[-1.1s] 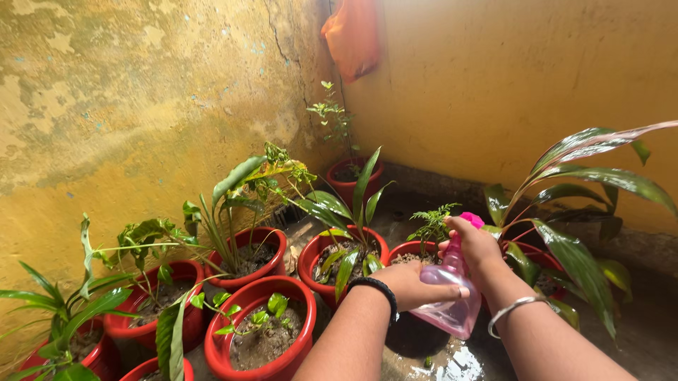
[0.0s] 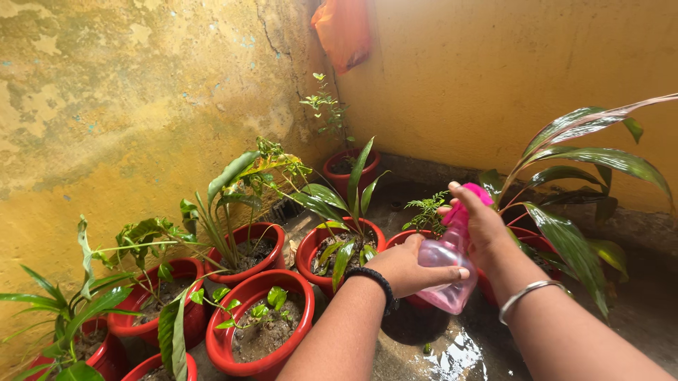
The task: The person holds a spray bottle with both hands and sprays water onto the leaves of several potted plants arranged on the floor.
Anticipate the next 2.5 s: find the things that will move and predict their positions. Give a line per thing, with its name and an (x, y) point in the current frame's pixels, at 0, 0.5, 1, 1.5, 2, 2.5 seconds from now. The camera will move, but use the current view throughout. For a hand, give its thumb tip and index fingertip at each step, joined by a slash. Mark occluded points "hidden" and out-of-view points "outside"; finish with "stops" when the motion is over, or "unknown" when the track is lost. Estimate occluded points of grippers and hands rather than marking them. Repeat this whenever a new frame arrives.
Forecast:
pink spray bottle: (449, 260) (531, 237) (545, 248) (524, 249) (491, 255) (430, 278)
left hand: (464, 279)/(416, 241) (547, 268)/(493, 211) (558, 271)/(502, 220) (535, 276)/(497, 235) (500, 281)/(458, 244) (439, 293)/(400, 274)
right hand: (454, 188)/(454, 202) (561, 167)/(554, 173) (576, 177)/(573, 187) (546, 177)/(540, 181) (498, 178)/(499, 183) (427, 209)/(431, 219)

